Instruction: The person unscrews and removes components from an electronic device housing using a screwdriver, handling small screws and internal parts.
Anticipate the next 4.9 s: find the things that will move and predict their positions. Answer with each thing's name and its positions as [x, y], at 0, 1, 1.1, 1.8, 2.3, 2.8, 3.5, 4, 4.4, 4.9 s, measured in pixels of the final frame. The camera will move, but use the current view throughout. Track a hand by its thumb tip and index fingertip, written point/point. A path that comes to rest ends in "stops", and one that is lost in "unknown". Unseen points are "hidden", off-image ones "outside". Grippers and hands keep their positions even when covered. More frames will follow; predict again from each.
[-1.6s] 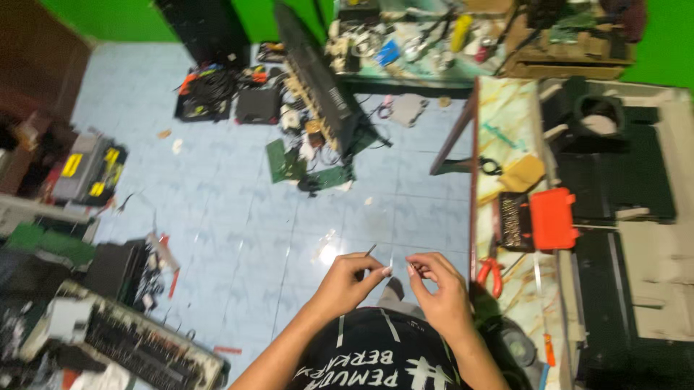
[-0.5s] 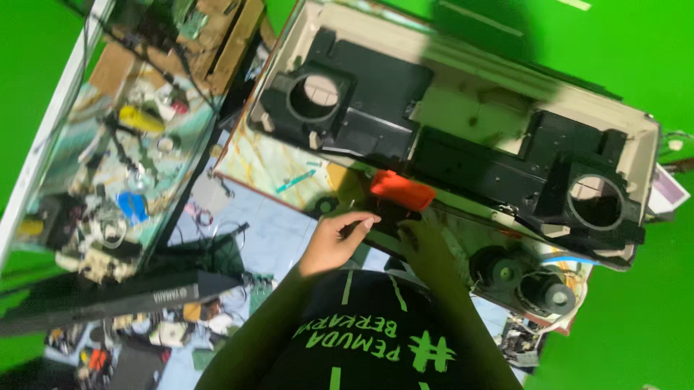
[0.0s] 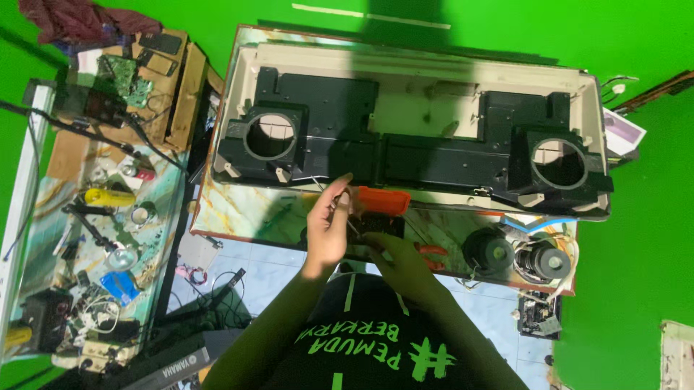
long screwdriver with orange and black handle: [351, 225] [527, 274] [538, 264] [608, 215] [677, 321] outside outside outside outside outside
left hand: [347, 196]/[350, 177] [434, 252]/[431, 242] [445, 236]/[443, 222] [525, 235]/[525, 227] [553, 259]/[545, 253] [624, 312]/[619, 310] outside outside outside outside/[693, 133]
right hand: [369, 253]/[365, 233] [471, 259]/[466, 251] [483, 251]/[478, 245] [552, 227]/[546, 220] [583, 283]/[584, 274] [662, 341]/[656, 334] outside outside outside outside/[692, 105]

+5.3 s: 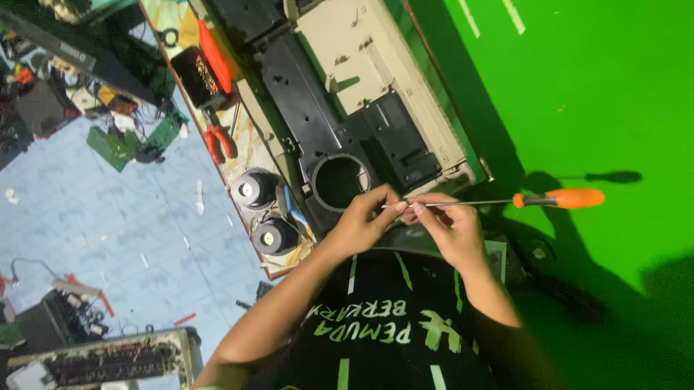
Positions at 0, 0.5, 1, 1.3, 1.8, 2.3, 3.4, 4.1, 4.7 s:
long screwdriver with orange and black handle: [504, 202] [487, 141] [446, 113] [439, 110] [414, 115] [405, 97] [395, 91] [399, 86] [404, 86]
left hand: [401, 208]/[394, 213] [380, 154]/[370, 145] [378, 137]/[358, 117] [377, 134]/[358, 116] [378, 134]/[359, 116] [397, 100]/[395, 72] [394, 110]/[389, 92] [398, 103]/[386, 87] [399, 106]/[390, 90]
right hand: [419, 205]/[412, 199] [412, 149]/[411, 143] [395, 123]/[392, 120] [392, 122]/[390, 117] [383, 123]/[384, 122] [383, 128]/[380, 128] [391, 93]/[369, 76] [388, 83]/[380, 63] [385, 90]/[385, 65]

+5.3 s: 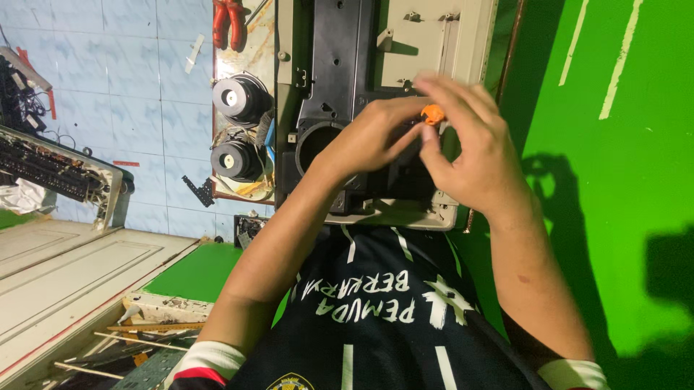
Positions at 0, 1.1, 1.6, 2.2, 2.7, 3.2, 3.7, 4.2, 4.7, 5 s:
long screwdriver with orange and black handle: [432, 115] [437, 102] [440, 106] [452, 107] [443, 105] [441, 109] [446, 109] [497, 140] [512, 140] [333, 202]
left hand: [423, 130]/[436, 101] [425, 124]/[431, 93] [424, 125]/[434, 98] [396, 137]/[402, 111] [386, 148]/[383, 124] [390, 144]/[389, 119] [391, 140]/[388, 116] [406, 146]/[408, 135] [359, 209]/[363, 202] [278, 281]/[282, 275]
right hand: [432, 132]/[428, 92] [426, 110]/[442, 71] [432, 136]/[432, 118] [430, 120]/[426, 111] [423, 117]/[420, 112] [422, 118]/[417, 113] [422, 120]/[418, 115] [446, 144]/[444, 135] [472, 147]/[462, 147] [333, 201]/[322, 203]

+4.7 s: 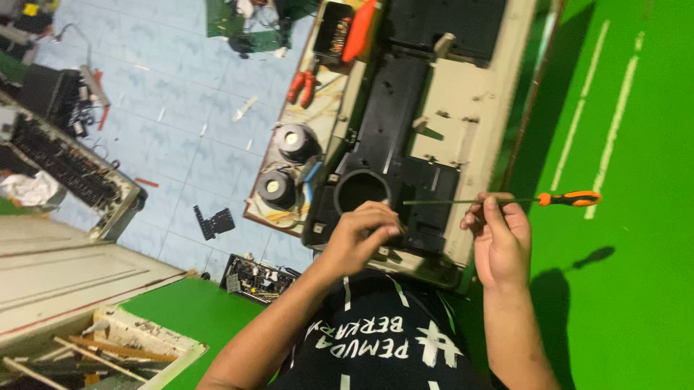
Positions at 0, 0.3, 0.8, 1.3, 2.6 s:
long screwdriver with orange and black handle: [520, 200] [382, 218] [79, 264] outside [8, 31]
left hand: [398, 230]/[400, 228] [334, 264]/[336, 261] [95, 261]/[121, 267] outside/[42, 287] outside
right hand: [491, 202]/[482, 201] [371, 227]/[361, 227] [135, 284]/[113, 262] [37, 277]/[31, 274] [51, 24]/[55, 18]

